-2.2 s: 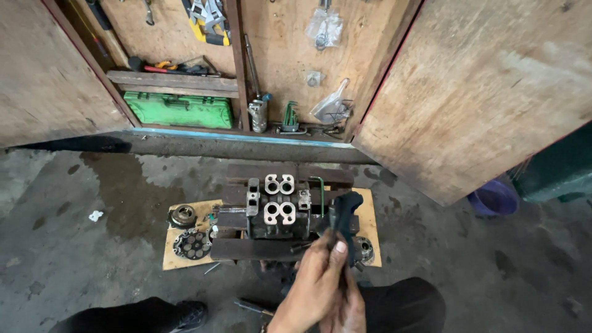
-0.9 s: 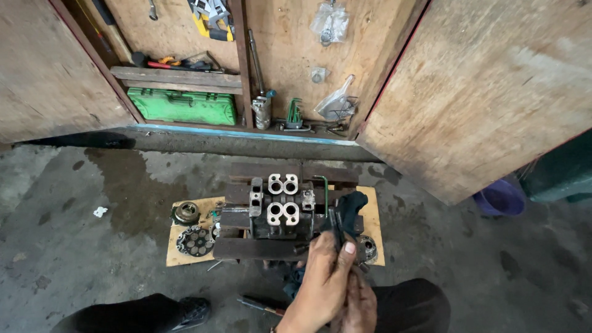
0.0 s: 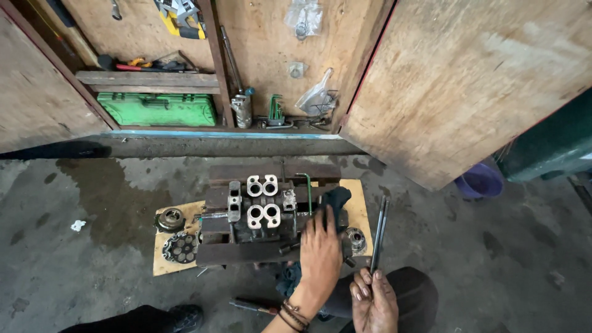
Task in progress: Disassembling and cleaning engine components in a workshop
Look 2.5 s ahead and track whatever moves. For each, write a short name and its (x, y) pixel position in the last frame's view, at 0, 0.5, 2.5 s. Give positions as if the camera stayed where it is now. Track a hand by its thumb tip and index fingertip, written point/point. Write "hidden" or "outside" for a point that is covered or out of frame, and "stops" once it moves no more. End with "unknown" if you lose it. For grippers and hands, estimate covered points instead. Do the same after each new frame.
dark teal rag: (334, 203) (334, 205) (332, 255)
bunch of long metal rods: (378, 237) (378, 241) (363, 266)
left hand: (338, 238)/(328, 207) (338, 233)/(330, 216) (320, 262)/(330, 261)
right hand: (377, 277)/(367, 268) (379, 278)/(368, 265) (374, 311)/(366, 323)

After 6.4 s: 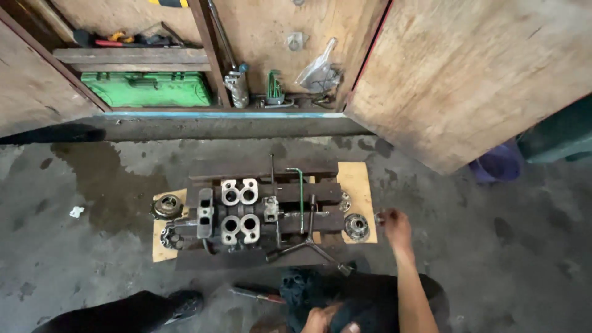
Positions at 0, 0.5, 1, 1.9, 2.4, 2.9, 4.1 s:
dark teal rag: (356, 307) (351, 300) (331, 303) (281, 313) (291, 316) (284, 296) (319, 272)
long engine stud bolt: (273, 174) (273, 174) (273, 174) (279, 172) (279, 174) (317, 161) (343, 299)
left hand: (351, 330)/(353, 311) (356, 323)/(352, 299) (334, 309)/(331, 278) (265, 317)/(284, 318) (273, 313)/(289, 309) (271, 295)/(290, 293) (319, 277)/(329, 268)
right hand: (382, 214)/(381, 214) (364, 315)/(356, 297) (355, 328)/(336, 312) (286, 166)/(290, 164) (271, 161)/(281, 156) (338, 131)/(340, 135) (351, 317)/(344, 307)

